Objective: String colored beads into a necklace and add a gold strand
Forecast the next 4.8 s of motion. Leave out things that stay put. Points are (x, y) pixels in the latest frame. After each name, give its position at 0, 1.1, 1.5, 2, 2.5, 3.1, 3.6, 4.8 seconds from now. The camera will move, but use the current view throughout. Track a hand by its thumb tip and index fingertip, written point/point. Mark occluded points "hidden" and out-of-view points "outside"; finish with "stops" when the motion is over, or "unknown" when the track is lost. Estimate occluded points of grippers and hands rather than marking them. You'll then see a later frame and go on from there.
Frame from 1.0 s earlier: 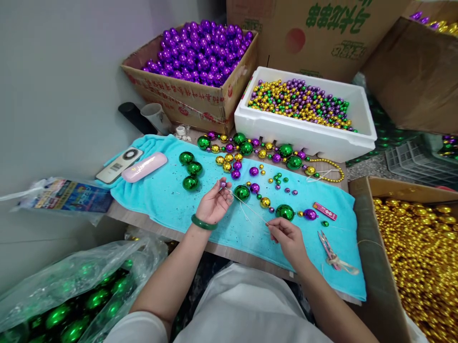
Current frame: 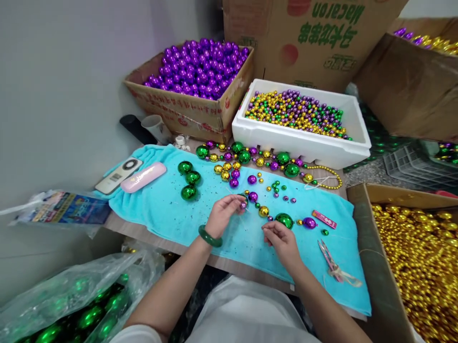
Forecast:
long beading needle with thread: (250, 214) (253, 213) (253, 212) (254, 212) (262, 208) (273, 201) (270, 205) (278, 204)
small light purple bead: (243, 205) (263, 222) (264, 224) (261, 221) (275, 226) (286, 224) (286, 225) (291, 225)
medium gold bead: (225, 175) (221, 184) (223, 186) (248, 205) (267, 215) (280, 213) (278, 214) (285, 215)
left hand: (240, 198)/(244, 198) (221, 181)/(220, 179) (226, 187)/(222, 181) (246, 204)/(244, 192) (260, 191)/(263, 189) (244, 188)/(246, 189) (250, 191)/(250, 189) (284, 183)/(288, 182)
right hand: (264, 229)/(263, 231) (268, 227)/(268, 232) (269, 230)/(268, 233) (267, 227)/(266, 230) (278, 232)/(277, 234) (290, 229)/(288, 229) (289, 231)/(287, 232) (295, 231)/(293, 231)

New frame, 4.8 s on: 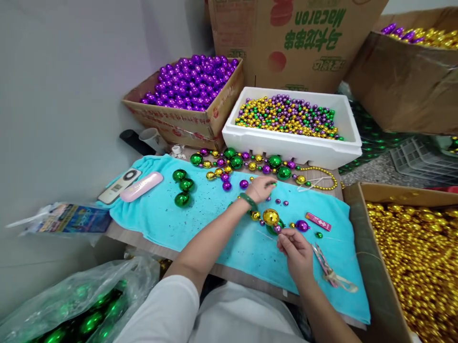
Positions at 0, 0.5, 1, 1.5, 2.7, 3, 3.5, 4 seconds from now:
long beading needle with thread: (264, 208) (251, 206) (243, 212) (237, 208) (244, 200) (244, 205) (239, 204) (240, 206)
small light purple bead: (277, 229) (267, 226) (259, 228) (252, 226) (255, 215) (256, 216) (256, 218) (257, 221)
medium gold bead: (270, 218) (258, 216) (250, 219) (244, 217) (248, 205) (249, 207) (247, 210) (248, 213)
small green bead: hidden (231, 186) (223, 191) (224, 197) (241, 198) (243, 202) (240, 205) (240, 206)
medium purple bead: (227, 186) (227, 186) (227, 186) (227, 186) (227, 186) (226, 185) (214, 187) (213, 189)
left hand: (273, 187)/(277, 185) (231, 187)/(235, 183) (221, 191)/(226, 184) (222, 198)/(225, 194) (220, 192)/(221, 188) (231, 189)/(227, 179) (211, 188)/(215, 179) (211, 191)/(214, 181)
right hand: (280, 234)/(279, 235) (270, 233)/(269, 234) (262, 234)/(262, 237) (255, 232)/(257, 234) (256, 218)/(258, 221) (257, 219)/(260, 222) (258, 222)/(259, 224) (261, 224)/(262, 226)

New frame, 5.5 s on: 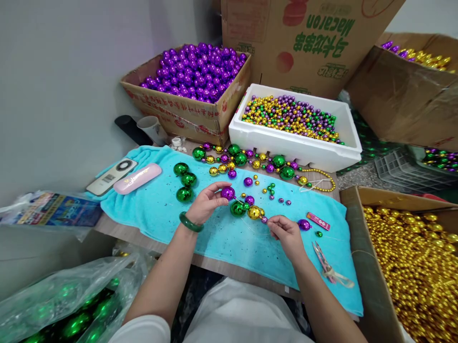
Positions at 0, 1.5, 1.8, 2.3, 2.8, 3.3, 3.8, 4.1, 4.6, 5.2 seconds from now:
medium purple bead: (228, 193) (233, 198) (230, 196) (229, 197) (228, 196) (235, 202) (232, 196) (233, 198) (234, 198) (243, 198)
left hand: (229, 200)/(229, 185) (233, 206)/(234, 190) (231, 203)/(233, 187) (229, 201)/(232, 186) (228, 200)/(232, 186) (235, 207)/(237, 191) (228, 195)/(231, 186) (228, 196)/(227, 192) (229, 193)/(228, 193) (253, 183)/(256, 183)

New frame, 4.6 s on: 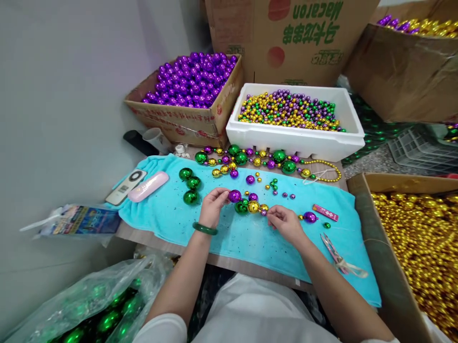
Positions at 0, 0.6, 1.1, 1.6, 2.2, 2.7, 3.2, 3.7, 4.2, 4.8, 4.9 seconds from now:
long beading needle with thread: (245, 203) (255, 203) (259, 206) (272, 197) (257, 202) (255, 204) (250, 214) (244, 208) (231, 189) (332, 159) (365, 170)
small light purple bead: (263, 212) (269, 216) (273, 219) (285, 215) (274, 217) (271, 218) (265, 227) (260, 237) hidden hidden hidden
medium gold bead: (253, 207) (260, 210) (262, 213) (276, 206) (266, 208) (262, 210) (257, 219) (252, 232) hidden hidden hidden
small green bead: (245, 202) (254, 203) (259, 205) (272, 197) (257, 202) (255, 204) (250, 213) hidden hidden hidden hidden
medium purple bead: (235, 196) (243, 195) (247, 199) (262, 188) (247, 193) (244, 195) (242, 205) (247, 225) (248, 242) (250, 232) (248, 235)
small gold bead: hidden hidden hidden (252, 168) (231, 178) (233, 184) (234, 195) (244, 211) (254, 228) (258, 222) (254, 226)
left hand: (230, 192)/(229, 192) (254, 180)/(258, 180) (250, 179)/(255, 168) (256, 167)/(259, 163) (233, 182)/(231, 175) (233, 186)/(231, 174) (233, 194)/(232, 194) (233, 198)/(233, 198) (218, 190)/(221, 183) (262, 233)/(263, 231) (256, 234)/(258, 234)
right hand: (266, 215)/(268, 217) (274, 218)/(274, 219) (281, 220)/(280, 222) (290, 218)/(290, 220) (279, 222)/(279, 224) (275, 223)/(277, 226) (265, 234)/(266, 227) (262, 223)/(258, 218) (249, 226)/(248, 225) (282, 214)/(281, 213) (305, 216)/(303, 215)

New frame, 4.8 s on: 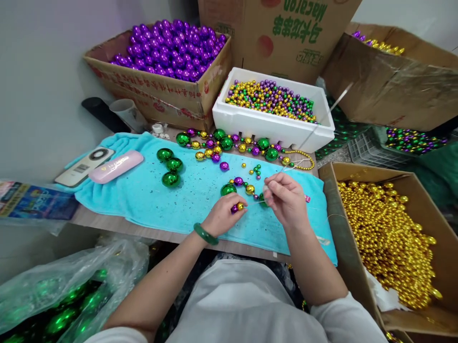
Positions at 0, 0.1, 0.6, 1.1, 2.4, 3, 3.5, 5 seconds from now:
long beading needle with thread: (315, 129) (340, 138) (376, 174) (355, 164) (293, 185) (271, 211) (290, 194) (267, 188)
medium gold bead: hidden hidden hidden (213, 193) (213, 193) (204, 189) (203, 187) (205, 177)
medium purple bead: (235, 209) (232, 212) (219, 202) (230, 198) (197, 200) (212, 198) hidden (196, 181)
small gold bead: (240, 206) (237, 210) (210, 198) stops
left hand: (246, 209)/(247, 207) (241, 211)/(242, 211) (218, 205)/(225, 195) (243, 215)/(250, 211) (203, 208)/(196, 187) (206, 206)/(206, 188) (207, 203)/(212, 201) (170, 177)/(166, 171)
right hand: (269, 182)/(268, 183) (289, 182)/(287, 183) (334, 200)/(332, 199) (321, 205)/(317, 206) (288, 211)/(286, 213) (277, 232)/(276, 238) (291, 228)/(287, 232) (269, 215)/(266, 215)

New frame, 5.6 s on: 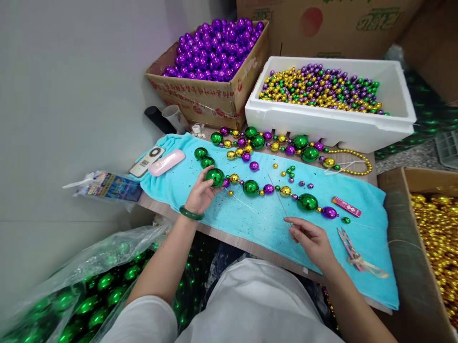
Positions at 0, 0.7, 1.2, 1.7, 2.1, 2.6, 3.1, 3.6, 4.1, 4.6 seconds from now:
long beading needle with thread: (278, 196) (264, 203) (258, 208) (257, 208) (260, 210) (263, 209) (265, 206) (280, 206) (281, 216) (292, 196)
large green bead: (214, 177) (207, 178) (224, 189) (225, 189) (233, 194) (250, 201) (274, 213) (291, 222) (291, 226) (299, 209)
small light purple bead: (311, 186) (311, 186) (311, 186) (311, 186) (311, 186) (311, 186) (311, 186) (311, 186) (312, 185) (294, 160)
left hand: (213, 180)/(214, 169) (202, 177)/(211, 172) (220, 190)/(226, 179) (220, 190)/(227, 179) (232, 201)/(232, 183) (253, 218)/(248, 190) (284, 228)/(277, 202) (269, 184)/(276, 179) (311, 189)/(311, 189) (296, 159)/(299, 158)
right hand: (289, 229)/(284, 222) (289, 226)/(283, 224) (286, 228)/(280, 228) (286, 228)/(280, 228) (288, 227)/(280, 227) (285, 222)/(281, 221) (281, 220)/(283, 224) (299, 227)/(299, 231) (304, 231)/(301, 237) (308, 222)/(307, 226)

